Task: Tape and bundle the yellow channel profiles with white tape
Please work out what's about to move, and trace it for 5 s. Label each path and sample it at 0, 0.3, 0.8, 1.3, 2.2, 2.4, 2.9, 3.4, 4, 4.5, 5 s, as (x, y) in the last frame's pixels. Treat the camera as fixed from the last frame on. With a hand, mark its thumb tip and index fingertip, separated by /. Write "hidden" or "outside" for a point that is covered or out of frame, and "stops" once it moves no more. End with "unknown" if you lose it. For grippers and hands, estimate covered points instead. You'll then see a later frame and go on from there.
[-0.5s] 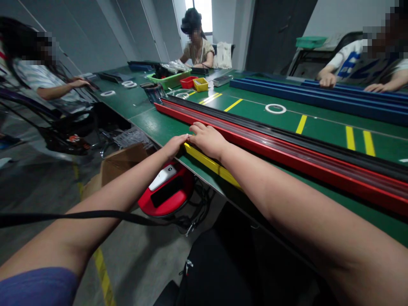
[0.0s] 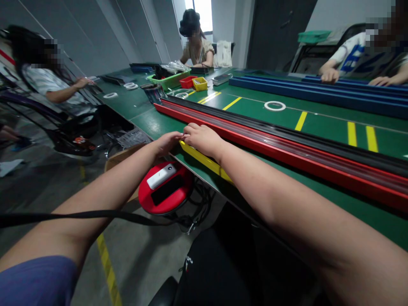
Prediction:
long yellow channel profile: (221, 170) (219, 169) (220, 171) (221, 170) (227, 171) (227, 172) (229, 172) (231, 174) (233, 175) (235, 175) (238, 177)
white tape backing strip: hidden hidden hidden hidden hidden hidden hidden (199, 137) (202, 139) (205, 138) (209, 137)
right hand: (188, 143)/(187, 143) (189, 141)/(187, 140) (191, 140)/(192, 141) (193, 139)/(192, 140) (195, 140)/(193, 141) (195, 140)/(193, 141) (197, 139)/(193, 139) (197, 131)/(193, 131) (196, 126)/(195, 126) (200, 121)/(200, 122) (206, 118)/(207, 118)

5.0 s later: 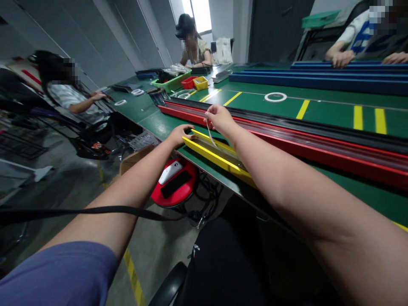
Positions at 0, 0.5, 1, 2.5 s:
long yellow channel profile: (241, 170) (256, 171) (285, 181) (338, 206)
white tape backing strip: (210, 132) (214, 123) (241, 139) (283, 142)
right hand: (205, 113)/(206, 114) (213, 115)/(215, 115) (250, 123)/(255, 123) (336, 114)/(341, 115)

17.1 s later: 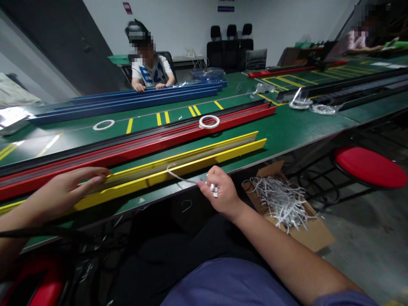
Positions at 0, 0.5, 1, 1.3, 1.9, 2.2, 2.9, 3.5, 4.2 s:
long yellow channel profile: (118, 185) (80, 198) (79, 198) (86, 194) (97, 190) (98, 189) (100, 189) (99, 189) (105, 187)
white tape backing strip: (201, 183) (194, 190) (195, 191) (197, 194) (192, 201) (191, 205) (187, 213) (160, 241) (294, 175)
left hand: (106, 178)/(111, 176) (169, 151)/(165, 157) (168, 151)/(164, 156) (167, 150)/(164, 154) stops
right hand: (198, 183)/(209, 192) (194, 184)/(203, 192) (187, 196)/(192, 204) (189, 199)/(194, 206) (182, 209)/(188, 216) (178, 215)/(186, 221) (173, 226)/(182, 231) (163, 292)/(175, 273) (303, 168)/(303, 168)

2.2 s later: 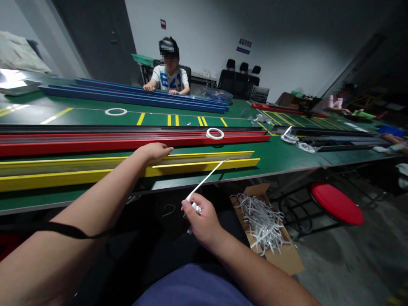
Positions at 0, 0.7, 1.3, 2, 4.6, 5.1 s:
long yellow channel profile: (99, 169) (100, 169) (99, 169) (105, 169) (72, 171) (84, 172)
white tape backing strip: (192, 197) (188, 203) (156, 226) (277, 197) (260, 239) hidden
right hand: (181, 202)/(183, 211) (176, 210)/(179, 219) (153, 270)/(163, 258) (285, 192)/(285, 192) (254, 218)/(256, 227) unknown

